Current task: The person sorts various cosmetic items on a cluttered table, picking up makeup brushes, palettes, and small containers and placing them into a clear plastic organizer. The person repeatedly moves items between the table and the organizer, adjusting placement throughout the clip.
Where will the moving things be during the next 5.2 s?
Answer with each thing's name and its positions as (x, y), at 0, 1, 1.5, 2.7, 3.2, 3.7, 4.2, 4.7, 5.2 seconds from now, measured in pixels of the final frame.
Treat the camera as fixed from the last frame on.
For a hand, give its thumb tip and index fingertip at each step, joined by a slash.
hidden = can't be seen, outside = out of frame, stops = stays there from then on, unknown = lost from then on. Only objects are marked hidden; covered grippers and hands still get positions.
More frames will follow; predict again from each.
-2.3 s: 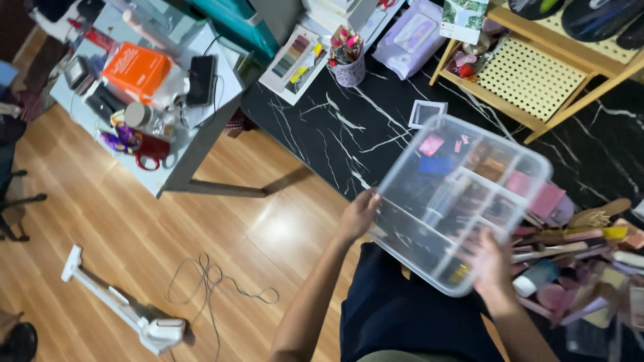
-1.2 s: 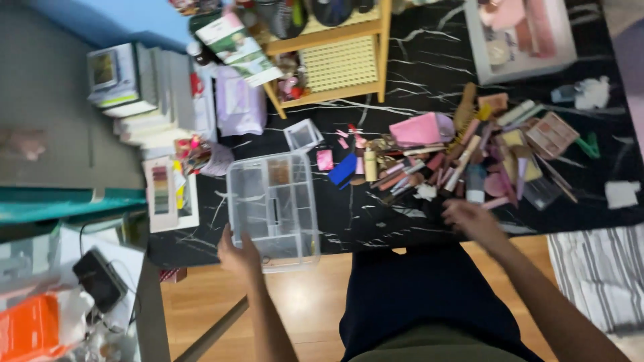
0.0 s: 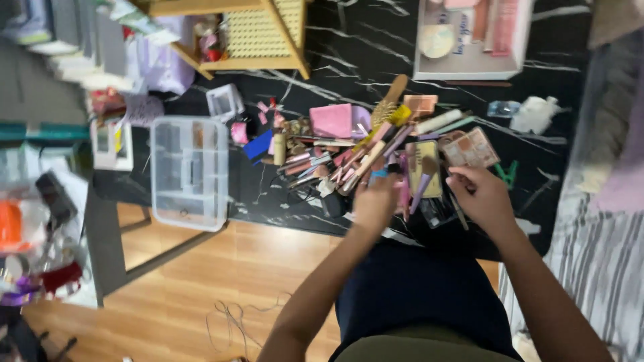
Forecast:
clear plastic compartment organizer: (189, 173) (189, 173) (189, 173) (189, 173) (189, 173) (193, 173) (153, 211) (153, 207) (216, 182)
lilac makeup brush with tan bristles: (423, 185) (413, 192) (423, 186) (428, 182) (435, 198) (415, 201) (361, 197) (336, 197) (283, 189)
bunch of makeup brushes with pink and black bristles: (461, 184) (457, 181) (493, 195) (494, 199) (447, 189) (424, 192) (365, 191) (339, 191) (283, 181)
small square brown eyeshadow pan: (199, 134) (199, 134) (199, 134) (199, 134) (199, 134) (199, 134) (167, 182) (164, 180) (217, 152)
left hand: (399, 186)/(397, 178) (402, 196)/(394, 183) (377, 169)/(375, 159) (433, 191)/(424, 194) (374, 205)/(372, 198) (177, 214)/(196, 229) (131, 259)/(151, 255) (124, 256)/(142, 250) (191, 232)/(206, 227)
right hand: (452, 179)/(449, 169) (442, 197)/(444, 184) (476, 189)/(467, 198) (479, 188)/(476, 190) (426, 179)/(428, 184) (399, 185)/(404, 189) (344, 184)/(349, 190) (318, 189)/(322, 190) (261, 190)/(268, 174)

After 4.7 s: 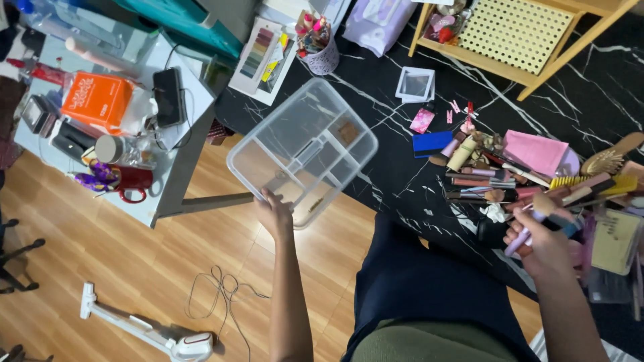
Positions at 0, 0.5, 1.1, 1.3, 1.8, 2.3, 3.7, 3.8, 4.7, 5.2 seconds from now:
clear plastic compartment organizer: (303, 153) (357, 156) (362, 154) stops
lilac makeup brush with tan bristles: (527, 228) (485, 196) (442, 191) (444, 190) stops
bunch of makeup brushes with pink and black bristles: (548, 225) (504, 190) (453, 184) (455, 185) (457, 182) (456, 181) stops
small square brown eyeshadow pan: (347, 132) (394, 128) (396, 119) (396, 119) (396, 119) (389, 108) (400, 109) (400, 110) (393, 116) (396, 117)
left hand: (262, 190)/(269, 191) (317, 194)/(326, 196) (389, 128)/(386, 124) (390, 119)/(386, 118) (380, 124)/(375, 124) (376, 114)/(375, 115) (392, 116)/(394, 117) (394, 120)/(394, 123) (380, 122)/(377, 111) (384, 125)/(383, 111)
right hand: (513, 212)/(519, 215) (466, 188)/(475, 174) (427, 188)/(438, 192) (430, 189)/(440, 194) (431, 187)/(441, 191) (431, 185)/(442, 189) (433, 179)/(446, 183) (430, 179)/(444, 184) (429, 183)/(442, 188) (428, 178)/(439, 183)

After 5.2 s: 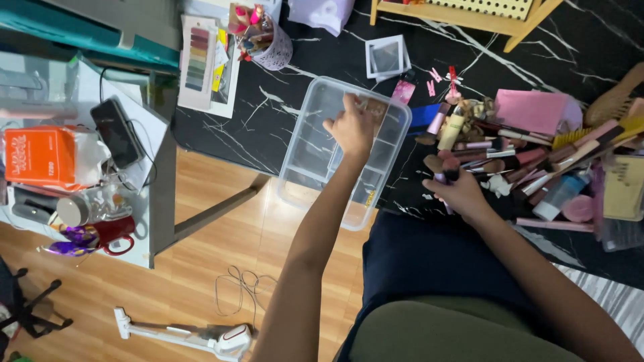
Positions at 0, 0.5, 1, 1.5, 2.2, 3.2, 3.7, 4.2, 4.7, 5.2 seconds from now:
clear plastic compartment organizer: (345, 153) (345, 153) (360, 190) (367, 212) (375, 207) (309, 221) (292, 215) (304, 222) (298, 226) (280, 210)
lilac makeup brush with tan bristles: (440, 179) (410, 171) (422, 170) (423, 180) (429, 171) (407, 195) (412, 160) (420, 149) (425, 164) (395, 145)
bunch of makeup brushes with pink and black bristles: (450, 171) (421, 160) (429, 148) (424, 157) (427, 150) (408, 175) (406, 156) (415, 159) (426, 152) hidden
small square brown eyeshadow pan: (372, 110) (353, 111) (289, 134) (265, 161) (327, 121) (346, 122) stops
left hand: (361, 118)/(356, 105) (343, 118)/(332, 110) (280, 145)/(259, 143) (261, 172)/(241, 175) (319, 121)/(306, 115) (264, 224)/(259, 189) (252, 218)/(247, 183) (265, 230)/(256, 193) (256, 233)/(248, 196) (235, 201)/(233, 166)
right hand: (421, 177)/(434, 179) (386, 168)/(402, 169) (394, 167)/(407, 149) (402, 179)/(409, 167) (408, 178)/(410, 157) (380, 185)/(392, 170) (404, 168)/(418, 149) (415, 163)/(426, 139) (434, 147)/(453, 120) (405, 155)/(401, 138)

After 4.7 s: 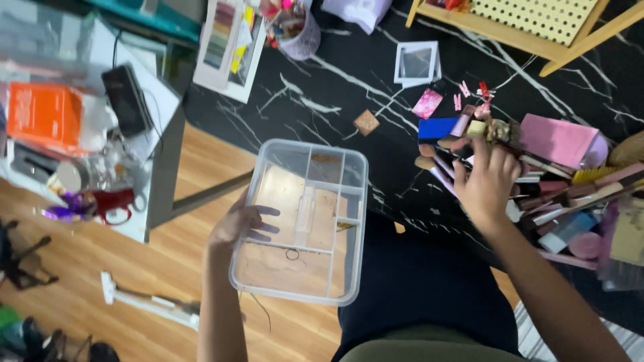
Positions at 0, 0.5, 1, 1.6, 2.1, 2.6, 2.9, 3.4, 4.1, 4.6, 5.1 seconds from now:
clear plastic compartment organizer: (302, 220) (285, 201) (294, 192) (293, 179) (293, 162) (293, 158) (295, 158) (299, 155) (299, 157) (306, 156) (307, 153)
lilac makeup brush with tan bristles: (440, 176) (413, 153) (330, 138) (342, 125) (337, 122) (343, 122) (338, 108) (348, 122) (343, 122) (357, 127) (357, 119)
left hand: (259, 222)/(255, 182) (242, 186)/(244, 150) (255, 172)/(261, 138) (258, 155)/(264, 120) (263, 135)/(267, 97) (274, 132)/(274, 94) (271, 123)/(272, 86) (281, 118)/(284, 85) (279, 121)/(286, 85) (290, 108)/(293, 86) (279, 104)/(283, 97)
right hand: (452, 160)/(477, 136) (421, 164)/(421, 146) (351, 128)/(341, 135) (360, 120)/(350, 122) (349, 114)/(347, 118) (354, 116)/(356, 122) (350, 108)/(349, 107) (360, 122)/(355, 116) (354, 117)/(354, 117) (371, 122)/(366, 121) (368, 113)/(366, 117)

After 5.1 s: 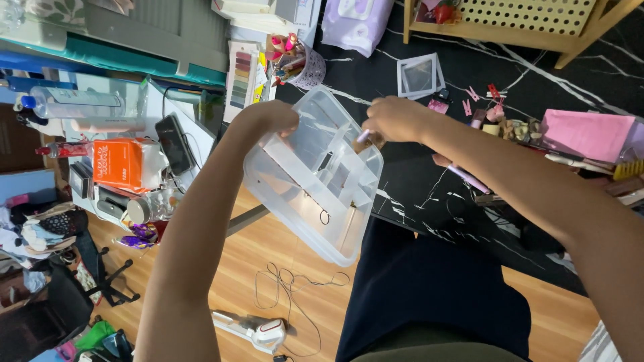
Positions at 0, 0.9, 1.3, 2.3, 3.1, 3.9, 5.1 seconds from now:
clear plastic compartment organizer: (317, 175) (319, 174) (322, 174) (319, 176) (311, 233) (307, 220) (277, 233)
lilac makeup brush with tan bristles: (363, 137) (360, 144) (362, 139) (372, 130) (367, 188) (361, 191) (355, 134)
small square brown eyeshadow pan: hidden hidden hidden hidden (369, 139) (369, 139) (338, 141)
left hand: (284, 135)/(291, 127) (284, 133)/(294, 126) (281, 134)/(292, 128) (280, 137)/(285, 134) (272, 215)/(280, 188) (268, 213)/(276, 192) (244, 246)/(244, 223)
right hand: (372, 130)/(372, 133) (363, 135)/(369, 140) (371, 132)/(373, 137) (378, 120)/(382, 127) (380, 200)/(378, 191) (364, 200)/(363, 193) (347, 147)/(354, 129)

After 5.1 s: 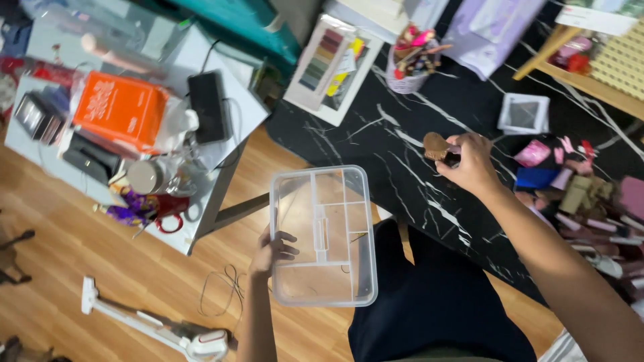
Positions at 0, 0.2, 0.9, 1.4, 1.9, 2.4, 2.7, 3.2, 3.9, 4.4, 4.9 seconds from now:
clear plastic compartment organizer: (322, 236) (317, 247) (302, 250) (301, 264) (319, 232) (433, 212) (494, 227) (528, 232) (540, 255) (449, 215) (435, 183)
lilac makeup brush with tan bristles: (452, 150) (417, 149) (225, 161) (206, 154) (328, 148) (532, 229) (546, 257) (638, 337) (637, 344) outside (613, 326)
small square brown eyeshadow pan: (435, 153) (403, 155) (231, 169) (213, 159) (207, 156) stops
left hand: (283, 245)/(279, 218) (277, 259)/(281, 240) (276, 288)/(264, 272) (281, 302)/(278, 291) (287, 265)/(286, 254) (378, 215)/(385, 192) (442, 214)/(448, 193) (481, 216)/(474, 196) (496, 244)/(485, 225) (417, 211)/(404, 193) (411, 180)/(406, 168)
right hand: (435, 161)/(453, 145) (406, 164)/(415, 146) (242, 172)/(230, 155) (223, 160)/(212, 146) (337, 162)/(346, 158) (519, 253)/(510, 241) (527, 278)/(538, 269) (616, 359)/(624, 339) outside/(627, 356) (631, 347)/(635, 357) (585, 316)/(583, 325)

